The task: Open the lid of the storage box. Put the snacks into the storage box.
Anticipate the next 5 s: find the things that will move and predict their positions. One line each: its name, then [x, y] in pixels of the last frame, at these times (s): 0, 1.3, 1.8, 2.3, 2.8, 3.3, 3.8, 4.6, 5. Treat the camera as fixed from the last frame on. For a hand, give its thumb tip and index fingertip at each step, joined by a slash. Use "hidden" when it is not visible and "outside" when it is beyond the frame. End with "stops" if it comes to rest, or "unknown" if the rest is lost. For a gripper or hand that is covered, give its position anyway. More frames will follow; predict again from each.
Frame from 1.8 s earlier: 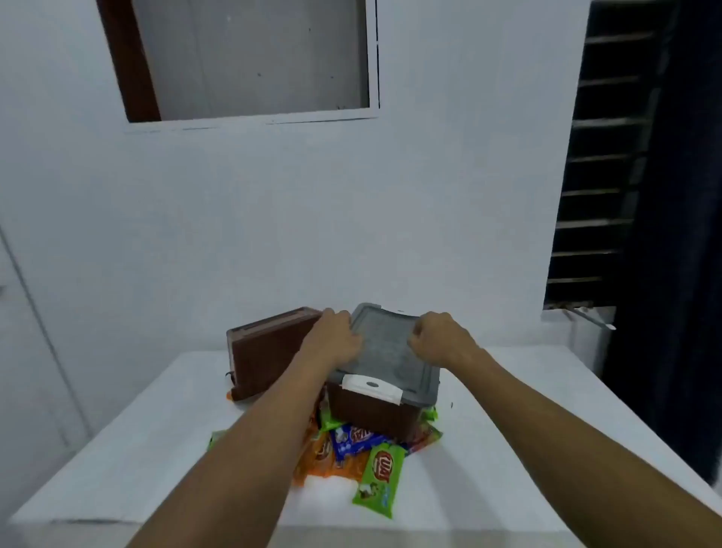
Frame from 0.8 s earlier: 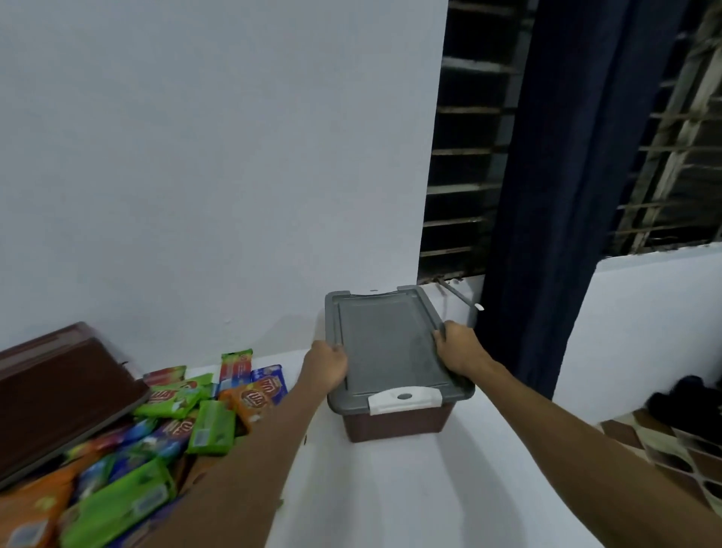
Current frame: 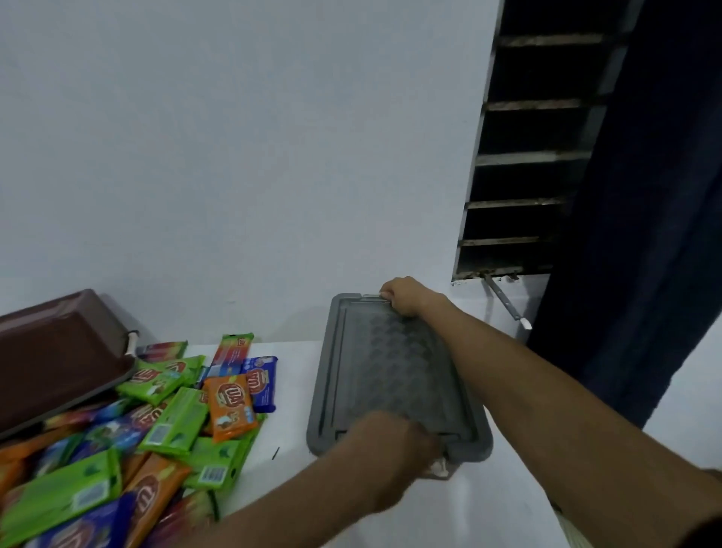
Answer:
gray plastic lid: [395, 373] outside outside outside outside stops
brown storage box: [59, 359] [59, 359] [59, 359] [59, 359] [59, 359] [59, 371] outside outside outside
left hand: [414, 463]/[419, 448] [270, 500]/[248, 469] outside/[258, 533] [305, 529]/[306, 511] outside outside outside outside outside
right hand: [390, 294]/[390, 306] [520, 504]/outside outside outside [45, 417]/[49, 424] [13, 321]/[73, 319] outside outside outside

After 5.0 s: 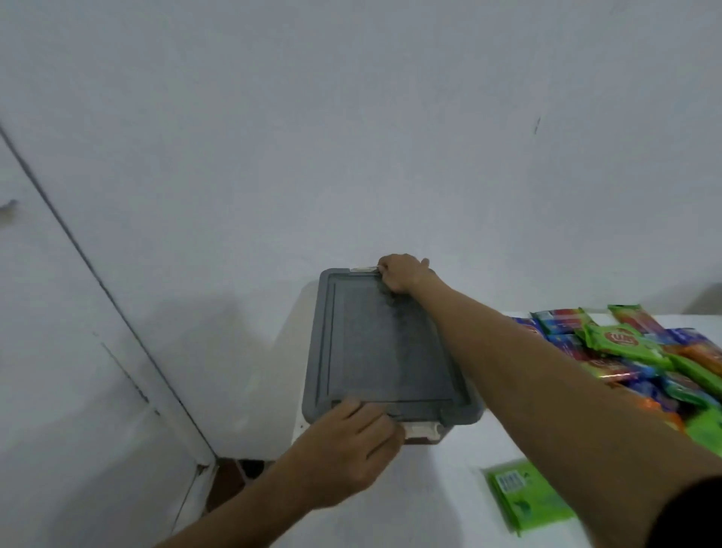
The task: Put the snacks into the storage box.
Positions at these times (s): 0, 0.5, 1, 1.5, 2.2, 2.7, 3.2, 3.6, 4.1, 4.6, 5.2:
gray plastic lid: [386, 345] [390, 337] [407, 438] outside outside [402, 518] stops
green snack packet: [530, 495] [530, 495] [530, 495] [530, 495] [530, 495] [566, 487] [491, 318] [362, 327] [380, 355] [395, 342] [395, 342]
orange snack packet: [636, 435] [636, 435] [636, 435] [636, 435] [636, 435] [612, 427] [559, 321] [392, 333] [387, 334] [400, 340] [400, 340]
orange snack packet: [474, 370] [474, 370] [474, 370] [474, 370] [474, 370] [474, 370] [474, 370] [474, 370] [474, 370] [474, 328] [475, 264]
orange snack packet: [531, 399] [531, 399] [531, 399] [531, 399] [531, 399] [531, 399] [531, 399] [531, 399] [531, 399] [518, 396] [516, 322]
left hand: [395, 442]/[395, 431] [323, 331]/[311, 351] [347, 380]/[351, 379] outside/[253, 542] [373, 493]/[346, 465] [572, 531]/[549, 469] [483, 294]/[470, 309] [368, 323]/[359, 326] [367, 331]/[368, 332] [489, 381]/[491, 348] [486, 270]/[463, 282]
right hand: [394, 274]/[384, 284] [442, 267]/[438, 267] [468, 319]/[473, 334] [527, 544]/outside [515, 481]/[525, 464] [621, 447]/[609, 400] [546, 307]/[546, 286] [375, 311]/[395, 310] [395, 323]/[393, 326] [543, 437]/[532, 393] [513, 334]/[528, 311]

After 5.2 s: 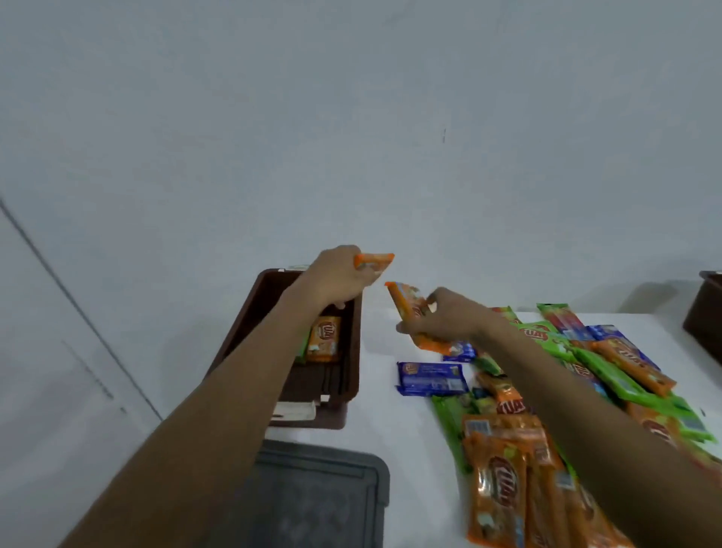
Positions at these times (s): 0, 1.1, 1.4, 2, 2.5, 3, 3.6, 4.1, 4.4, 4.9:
orange snack packet: [373, 262] [277, 375] [277, 375] [277, 375] [277, 375] [277, 375] [277, 375] [277, 375] [277, 375] hidden
orange snack packet: [415, 316] [335, 368] [316, 380] [316, 380] [316, 380] [316, 380] [316, 380] [316, 380] [316, 380] hidden
blue snack packet: [431, 379] [431, 379] [449, 378] [387, 310] [294, 303] [290, 331] stops
orange snack packet: [504, 395] [506, 393] [506, 392] [457, 344] [317, 337] stops
green snack packet: [453, 425] [453, 425] [453, 425] [453, 425] [453, 425] [453, 425] [458, 422] [300, 300] [273, 340] [271, 375]
rainbow snack packet: [511, 360] [511, 360] [511, 360] [511, 360] [511, 360] [511, 360] [492, 356] [343, 286] [306, 353] [308, 376]
left hand: [378, 267]/[361, 279] [369, 321]/[376, 312] [439, 393]/[427, 372] [388, 307]/[380, 314] [286, 319]/[286, 310] [323, 309]/[325, 301] [464, 443]/[452, 407] [289, 299]/[274, 284] [269, 344]/[266, 323] [274, 362]/[283, 355]
right hand: [397, 325]/[426, 306] [446, 356]/[443, 346] [510, 413]/[494, 374] [427, 336]/[455, 334] [311, 324]/[327, 313] [358, 296]/[350, 287] [502, 361]/[488, 346] [354, 294]/[352, 284] [306, 363]/[298, 335] [312, 369]/[306, 352]

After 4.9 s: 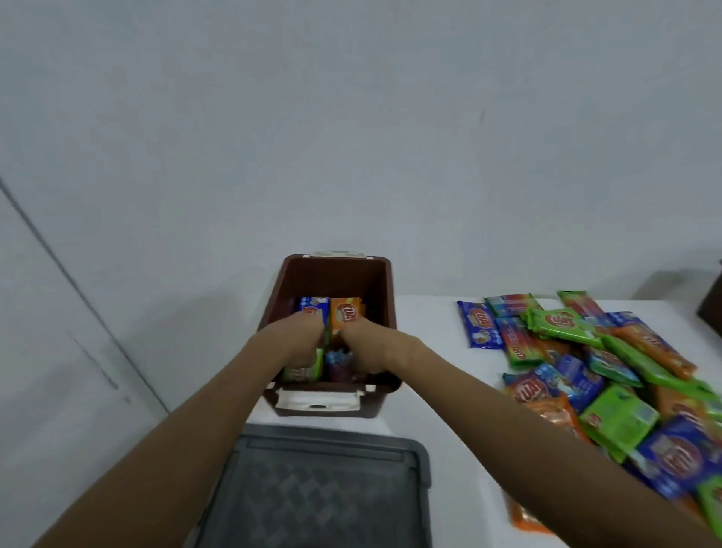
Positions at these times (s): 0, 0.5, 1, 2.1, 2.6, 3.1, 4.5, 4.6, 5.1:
orange snack packet: [538, 419] [542, 420] [523, 420] [321, 288] [311, 310] stops
rainbow snack packet: [528, 389] [537, 385] [515, 381] [343, 302] [345, 316] stops
orange snack packet: [541, 478] [541, 478] [515, 461] hidden [497, 461] [505, 465] [311, 356] [311, 358] [305, 357]
rainbow snack packet: hidden hidden hidden [533, 405] [533, 405] [541, 417] [333, 361] [334, 361] [341, 359]
left hand: [310, 351]/[316, 343] [547, 453]/[532, 411] [518, 422]/[497, 413] [321, 308]/[322, 294] [422, 324]/[422, 325] [512, 472]/[478, 420] [308, 376]/[307, 344] [308, 375]/[310, 344] [460, 304]/[450, 299]
right hand: [348, 358]/[339, 340] [574, 399]/[562, 377] [544, 406]/[513, 358] [330, 314]/[361, 301] [456, 333]/[470, 338] [509, 387]/[523, 370] [334, 352]/[365, 321] [328, 352]/[362, 319] [522, 322]/[521, 305]

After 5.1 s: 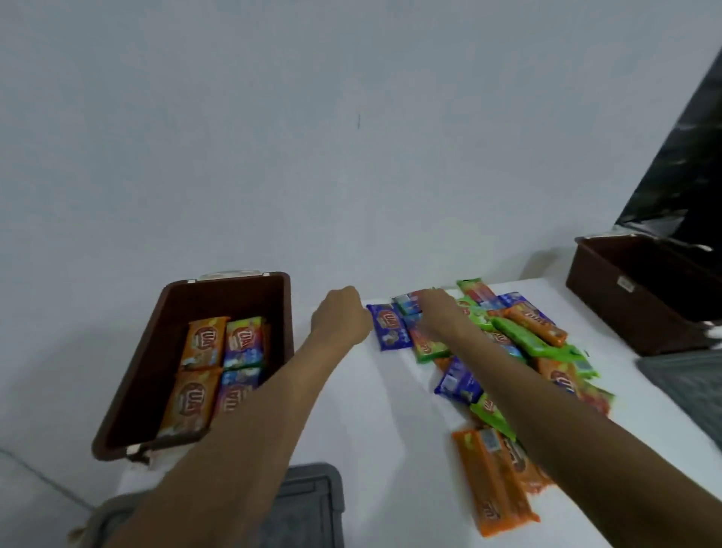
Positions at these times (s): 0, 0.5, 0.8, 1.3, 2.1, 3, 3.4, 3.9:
blue snack packet: [388, 325] [392, 320] [360, 291] [208, 325] [203, 335] stops
green snack packet: [474, 314] [437, 320] [389, 294] [244, 322] stops
blue snack packet: [459, 381] [459, 381] [459, 381] [459, 381] [459, 381] [334, 328] [192, 346] [186, 402]
green snack packet: [493, 414] [493, 414] [493, 414] [493, 414] [493, 414] [428, 379] [236, 351] [219, 393]
left hand: [359, 311]/[350, 307] [412, 333]/[372, 326] [369, 286]/[364, 288] [207, 327]/[184, 316] [380, 325]/[379, 316] [339, 329]/[332, 331] [192, 354]/[178, 350] [194, 401]/[198, 388]
right hand: [421, 320]/[420, 302] [448, 332]/[441, 300] [365, 286]/[393, 288] [221, 311]/[255, 311] [441, 329]/[439, 327] [406, 385]/[426, 365] [209, 337]/[232, 309] [224, 383]/[240, 363]

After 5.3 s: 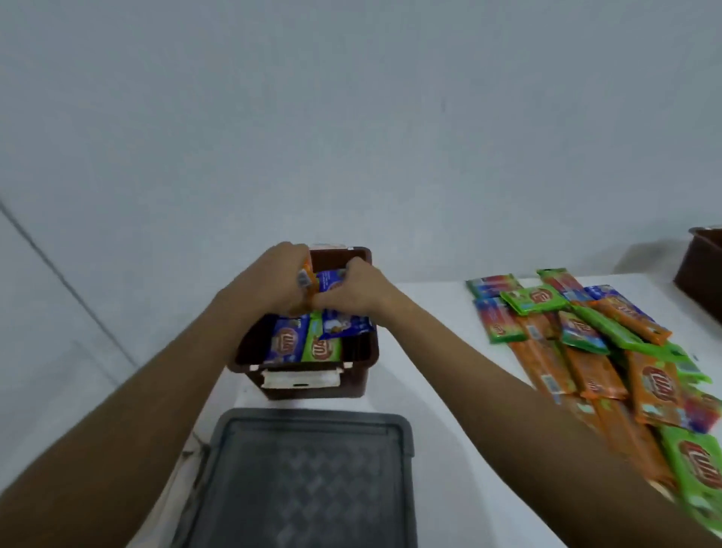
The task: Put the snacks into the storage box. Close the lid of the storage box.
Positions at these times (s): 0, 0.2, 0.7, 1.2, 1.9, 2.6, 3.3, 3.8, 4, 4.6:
gray plastic lid: [302, 480] [302, 480] [302, 480] [302, 480] [302, 480] [302, 480] [297, 483] [261, 505] [207, 395] [315, 301]
orange snack packet: [306, 278] [286, 332] [285, 334] [284, 336] [284, 336] [284, 336] [284, 336] [284, 336] hidden hidden
blue snack packet: [340, 305] [313, 333] [321, 335] [321, 335] [321, 335] [321, 335] [321, 335] [321, 335] hidden hidden
rainbow snack packet: [499, 319] [499, 319] [499, 319] [502, 306] [345, 240] [285, 275] [283, 325] [283, 325] hidden hidden
rainbow snack packet: [582, 332] [582, 332] [582, 332] [575, 315] [374, 244] [317, 281] [321, 331] [321, 331] [321, 331] hidden
left hand: [306, 292]/[305, 271] [289, 332]/[290, 308] [361, 291]/[368, 289] [515, 316]/[493, 319] [348, 250]/[339, 251] [291, 294]/[294, 301] outside outside outside/[25, 522] [246, 301]/[243, 304]
right hand: [304, 305]/[336, 282] [292, 321]/[319, 308] [410, 293]/[405, 286] [564, 314]/[583, 331] [368, 252]/[385, 254] [319, 302]/[326, 290] [352, 496]/[361, 436] [313, 506]/[331, 488] [287, 407]/[298, 393] [365, 305]/[375, 312]

